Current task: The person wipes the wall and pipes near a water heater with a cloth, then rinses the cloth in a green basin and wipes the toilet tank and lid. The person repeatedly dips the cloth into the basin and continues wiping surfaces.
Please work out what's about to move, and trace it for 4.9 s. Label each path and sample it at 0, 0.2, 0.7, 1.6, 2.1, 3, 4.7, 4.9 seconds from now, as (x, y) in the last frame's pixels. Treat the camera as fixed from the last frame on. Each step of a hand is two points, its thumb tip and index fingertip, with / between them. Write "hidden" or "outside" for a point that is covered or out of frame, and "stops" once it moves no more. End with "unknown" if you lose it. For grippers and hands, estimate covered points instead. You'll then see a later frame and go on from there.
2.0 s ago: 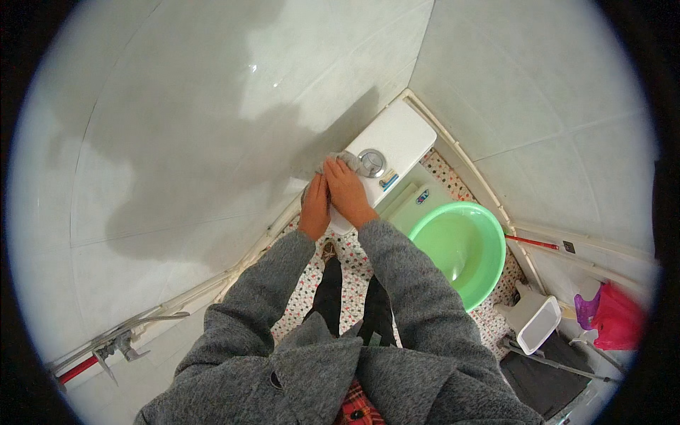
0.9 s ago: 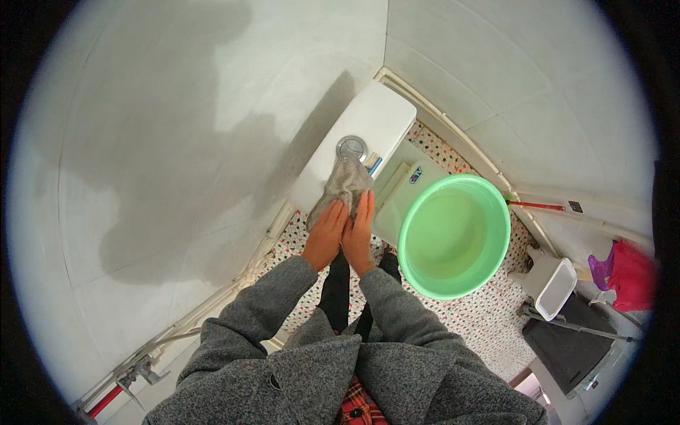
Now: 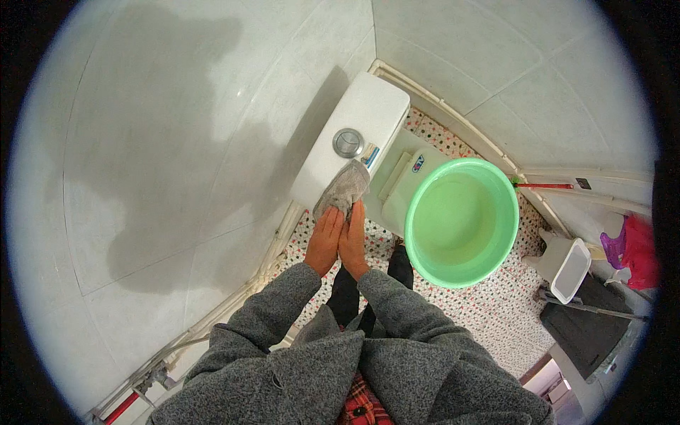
gray cleaning cloth: (344, 189) (366, 150) (336, 189) (372, 116) (337, 214) (329, 160) (463, 234) (456, 220)
left hand: (338, 232)/(339, 212) (367, 184)/(371, 161) (321, 234)/(325, 213) (377, 159)/(383, 137) (320, 244)/(326, 231) (317, 198)/(312, 178) (420, 252)/(424, 244) (434, 242)/(436, 236)
right hand: (344, 219)/(357, 198) (368, 165)/(384, 146) (331, 222)/(332, 201) (385, 138)/(390, 117) (340, 236)/(342, 221) (321, 182)/(314, 164) (469, 265)/(479, 255) (462, 249)/(470, 237)

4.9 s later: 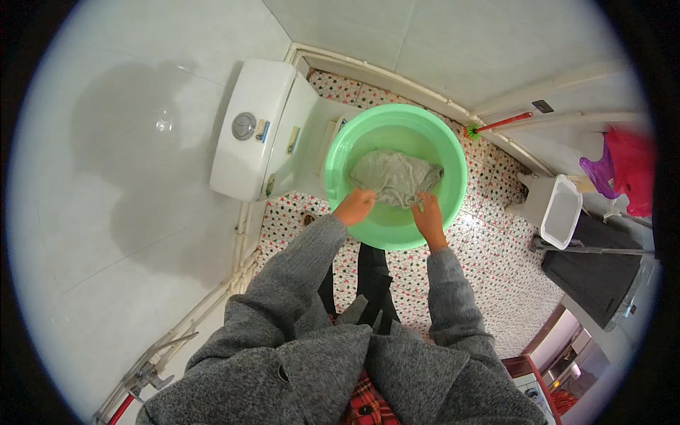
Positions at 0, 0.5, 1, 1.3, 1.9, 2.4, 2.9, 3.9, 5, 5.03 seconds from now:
gray cleaning cloth: (395, 176) (387, 175) (387, 183) (405, 178) (411, 190) (394, 181) (399, 187) (391, 196) (310, 152) (313, 148)
left hand: (372, 204)/(376, 197) (371, 174)/(362, 170) (384, 172)/(392, 178) (381, 168)/(385, 175) (402, 183)/(405, 187) (384, 169)/(391, 175) (398, 174)/(393, 177) (401, 214)/(401, 206) (313, 160)/(305, 153) (313, 157)/(305, 147)
right hand: (411, 206)/(417, 192) (402, 170)/(409, 161) (385, 179)/(390, 186) (421, 165)/(428, 162) (414, 174)/(404, 176) (391, 180)/(393, 176) (401, 180)/(392, 183) (392, 184)/(385, 181) (406, 181)/(415, 167) (406, 183)/(415, 168)

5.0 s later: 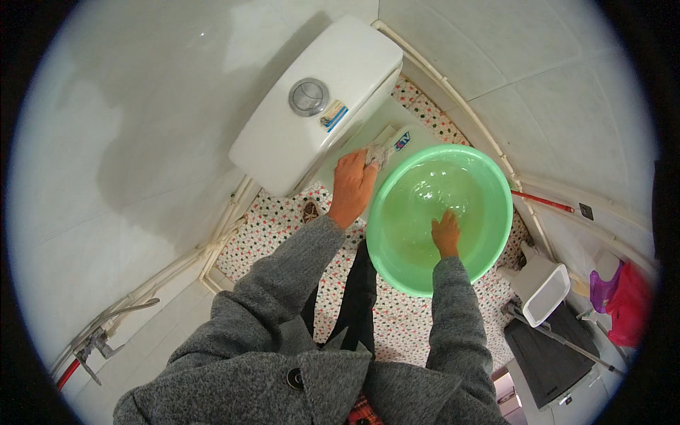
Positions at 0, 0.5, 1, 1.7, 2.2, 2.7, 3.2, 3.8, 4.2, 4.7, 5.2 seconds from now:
gray cleaning cloth: (375, 157) (388, 118) (381, 122) (361, 159) (396, 111) (355, 156) (392, 115) (345, 172) (358, 150) (367, 136) (341, 171)
left hand: (372, 169)/(366, 152) (384, 152)/(388, 135) (380, 146)/(379, 136) (362, 162)/(362, 150) (394, 126)/(395, 117) (337, 196)/(336, 185) (386, 134)/(391, 124) (339, 193)/(340, 178) (370, 156)/(367, 142) (377, 143)/(380, 133) (361, 164)/(359, 152)
right hand: (434, 220)/(448, 209) (425, 231)/(444, 217) (423, 235)/(443, 217) (420, 232)/(443, 218) (418, 236)/(444, 219) (417, 236)/(442, 219) (417, 239)/(441, 220) (417, 237)/(440, 222) (418, 236)/(445, 220) stops

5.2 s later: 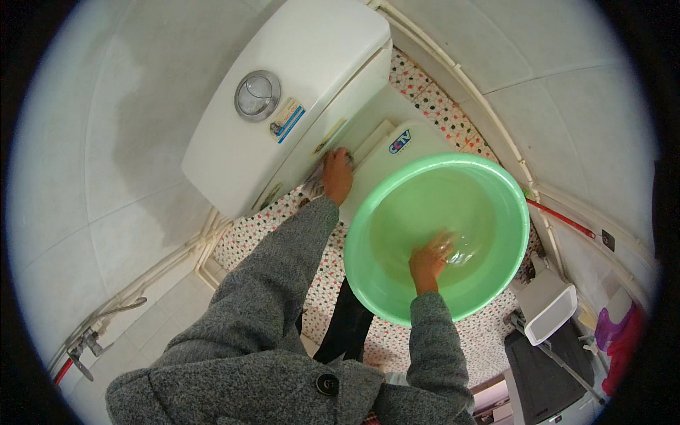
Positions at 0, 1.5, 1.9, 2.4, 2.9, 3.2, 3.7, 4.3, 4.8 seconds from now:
gray cleaning cloth: (327, 172) (350, 140) (386, 112) (389, 109) (386, 109) (393, 107) (392, 106) (379, 106) (341, 151)
left hand: (351, 165)/(349, 151) (359, 147)/(355, 140) (391, 121)/(390, 119) (392, 120)/(389, 119) (389, 119)/(389, 115) (387, 123)/(384, 117) (386, 122)/(388, 118) (377, 121)/(373, 119) (351, 158)/(350, 147)

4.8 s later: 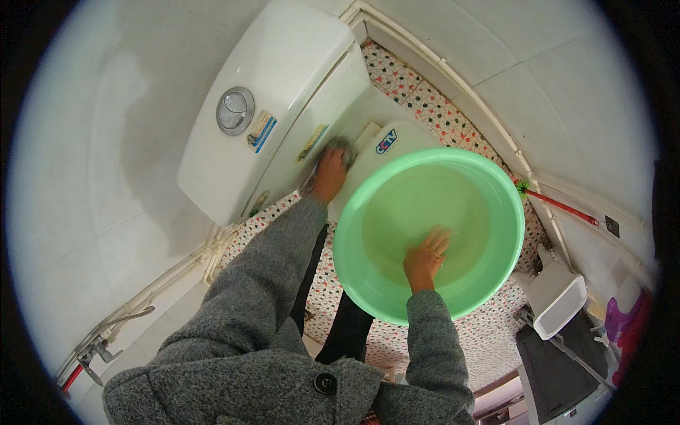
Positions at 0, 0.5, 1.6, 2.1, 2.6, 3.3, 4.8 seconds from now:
gray cleaning cloth: (334, 155) (333, 158) (363, 121) (348, 133) (320, 182) (322, 202) (442, 214)
left hand: (344, 162)/(343, 151) (344, 166)/(339, 155) (378, 134)/(374, 123) (376, 136)/(379, 129) (332, 198)/(332, 188) (329, 214)/(327, 202) (409, 233)/(399, 213)
right hand: (410, 247)/(439, 227) (410, 246)/(440, 226) (410, 247)/(439, 228) (411, 248)/(440, 229) (415, 246)/(444, 229) (416, 247)/(445, 227) (426, 239)/(443, 217)

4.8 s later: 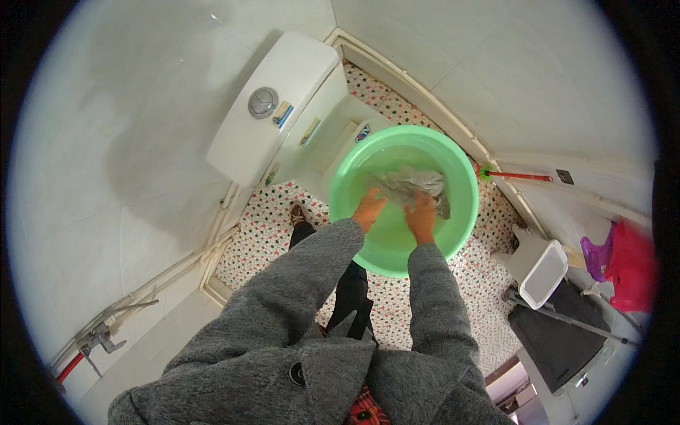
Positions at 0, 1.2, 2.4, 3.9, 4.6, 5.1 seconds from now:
gray cleaning cloth: (412, 188) (406, 204) (409, 206) (424, 212) (354, 177) (248, 139)
left hand: (387, 200)/(378, 190) (391, 202)/(388, 196) (405, 199)/(405, 202) (423, 213)/(414, 217) (350, 186)/(346, 166) (261, 166)/(249, 147)
right hand: (403, 213)/(414, 194) (427, 195)/(435, 191) (407, 203)/(404, 206) (427, 210)/(413, 209) (364, 153)/(356, 159) (256, 149)/(256, 134)

